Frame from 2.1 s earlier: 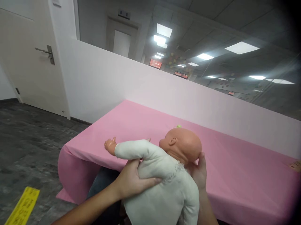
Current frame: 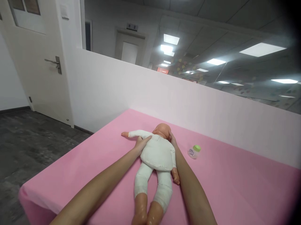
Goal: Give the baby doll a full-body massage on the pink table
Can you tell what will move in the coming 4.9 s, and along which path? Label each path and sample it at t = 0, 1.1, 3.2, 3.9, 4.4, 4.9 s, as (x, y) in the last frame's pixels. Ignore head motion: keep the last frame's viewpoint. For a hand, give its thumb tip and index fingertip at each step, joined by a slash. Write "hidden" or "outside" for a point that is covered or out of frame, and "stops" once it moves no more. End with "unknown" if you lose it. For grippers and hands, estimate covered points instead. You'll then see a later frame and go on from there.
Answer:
baby doll in white outfit: (158, 154) (158, 150) (162, 149) (166, 149) (166, 149) (163, 153)
left hand: (152, 135)/(147, 135) (146, 130)/(147, 132) unknown
right hand: (168, 129)/(161, 130) (175, 154)/(174, 157) (173, 175)/(175, 150) (178, 171)/(177, 152) (175, 170)/(177, 149) (175, 175)/(174, 153)

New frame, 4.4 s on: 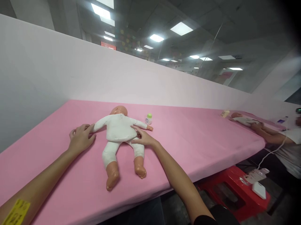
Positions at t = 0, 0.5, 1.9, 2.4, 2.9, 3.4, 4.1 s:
baby doll in white outfit: (121, 129) (118, 134) (119, 134) (119, 138) (117, 139) (119, 139) (119, 140)
left hand: (95, 133)/(96, 125) (87, 136)/(89, 130) (121, 162)/(124, 134) (114, 171)/(125, 145) (115, 135)/(120, 127) (117, 136)/(121, 128) (119, 140)/(121, 131)
right hand: (132, 143)/(131, 126) (132, 146)/(128, 130) (136, 148)/(129, 128) (136, 149)/(130, 133) (118, 134)/(117, 132) (122, 137)/(119, 131) (123, 139)/(121, 131)

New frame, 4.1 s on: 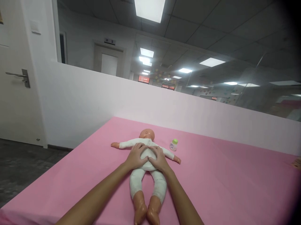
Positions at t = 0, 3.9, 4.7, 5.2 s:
baby doll in white outfit: (147, 156) (149, 150) stops
left hand: (147, 157)/(150, 149) (149, 151)/(149, 145) stops

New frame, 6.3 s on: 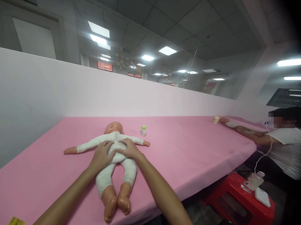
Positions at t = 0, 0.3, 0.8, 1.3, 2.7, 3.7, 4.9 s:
left hand: (115, 149)/(115, 143) (115, 148)/(114, 147) (115, 150)/(115, 143) (115, 148)/(114, 146) (114, 148)/(114, 145) (115, 154)/(115, 150) (114, 151)/(116, 145)
right hand: (116, 151)/(117, 142) (117, 150)/(118, 147) (119, 151)/(120, 141) (118, 149)/(119, 144) (117, 149)/(120, 142) (119, 151)/(121, 149) (120, 150)/(118, 144)

